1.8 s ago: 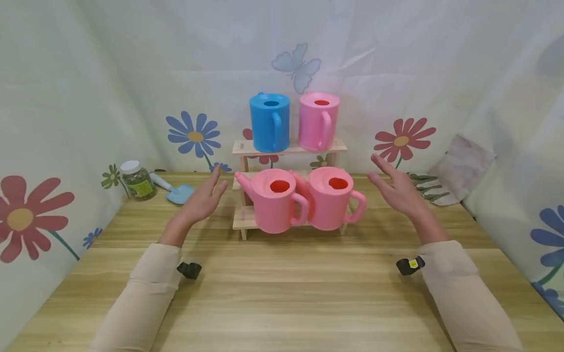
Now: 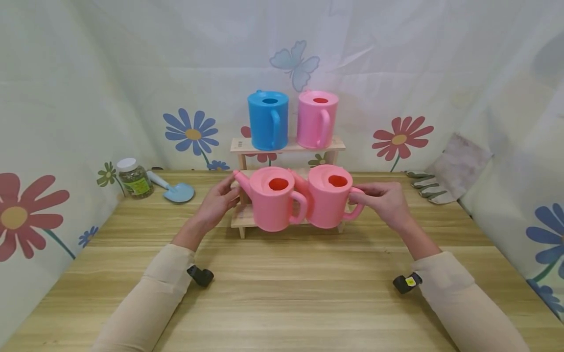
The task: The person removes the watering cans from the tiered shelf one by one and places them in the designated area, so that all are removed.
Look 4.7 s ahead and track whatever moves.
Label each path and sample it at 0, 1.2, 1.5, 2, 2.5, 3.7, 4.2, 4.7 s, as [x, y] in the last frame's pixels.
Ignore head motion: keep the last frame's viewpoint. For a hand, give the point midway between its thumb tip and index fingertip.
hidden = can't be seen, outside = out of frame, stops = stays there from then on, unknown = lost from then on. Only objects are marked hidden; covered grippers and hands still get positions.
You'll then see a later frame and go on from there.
coral pink watering can: [329, 197] [389, 166] [387, 168] [367, 182] [356, 177] [354, 169] stops
right hand: [345, 190] [413, 164] [404, 167] [376, 178] [359, 177] [362, 165] [326, 170] [298, 190]

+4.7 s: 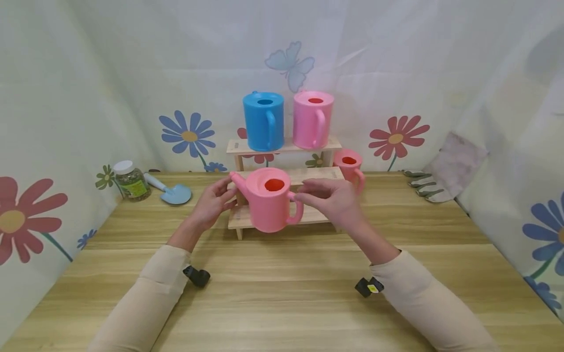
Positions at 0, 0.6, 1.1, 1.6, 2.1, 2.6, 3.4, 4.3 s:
coral pink watering can: [269, 200] [267, 201] [269, 201] [270, 200] [296, 173] [350, 152] [391, 154] [376, 173]
right hand: [293, 190] [282, 200] [285, 195] [288, 193] [320, 168] [378, 145] [404, 151] [380, 172]

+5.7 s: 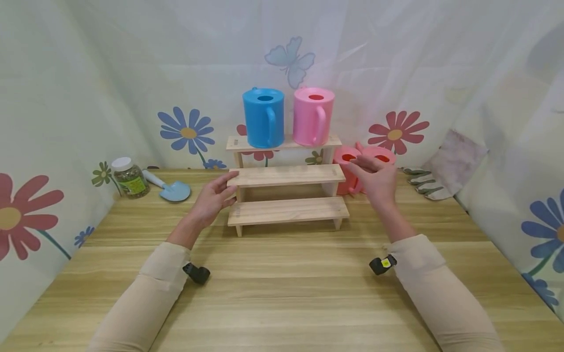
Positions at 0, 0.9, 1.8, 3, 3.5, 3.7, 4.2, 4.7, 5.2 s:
light pink watering can: [313, 116] [312, 117] [316, 118] [339, 125] [363, 139] [370, 146] [378, 157] [385, 167] [377, 185]
right hand: [344, 158] [315, 121] [323, 107] [347, 121] [373, 142] [379, 150] [384, 165] [393, 179] [383, 193]

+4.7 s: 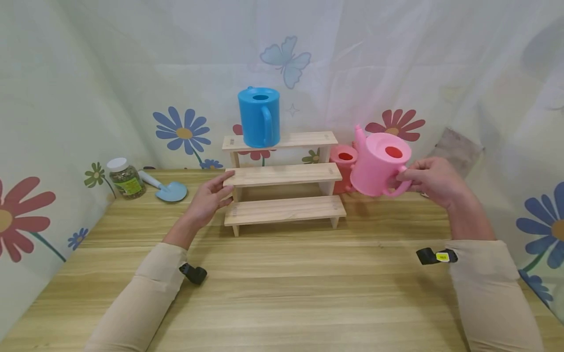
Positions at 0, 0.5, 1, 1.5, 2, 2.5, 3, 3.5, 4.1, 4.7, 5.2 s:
light pink watering can: [379, 165] [372, 184] [368, 194] [361, 198] [361, 197] [367, 195] stops
right hand: [388, 178] [379, 192] [377, 201] [371, 207] [368, 205] [371, 202] [359, 176] [330, 175] [272, 125] [263, 114] [268, 112]

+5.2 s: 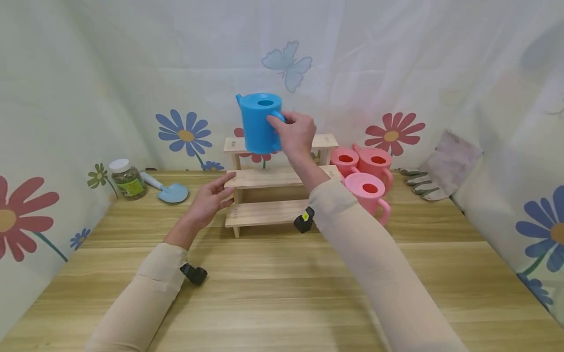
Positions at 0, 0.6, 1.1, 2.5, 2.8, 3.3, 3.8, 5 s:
blue watering can: [262, 123] [263, 124] [261, 124] [360, 144] [382, 145] [418, 149] [415, 168] [401, 202]
right hand: [268, 115] [270, 115] [272, 118] [379, 142] [400, 143] [434, 149] [431, 179] [417, 210]

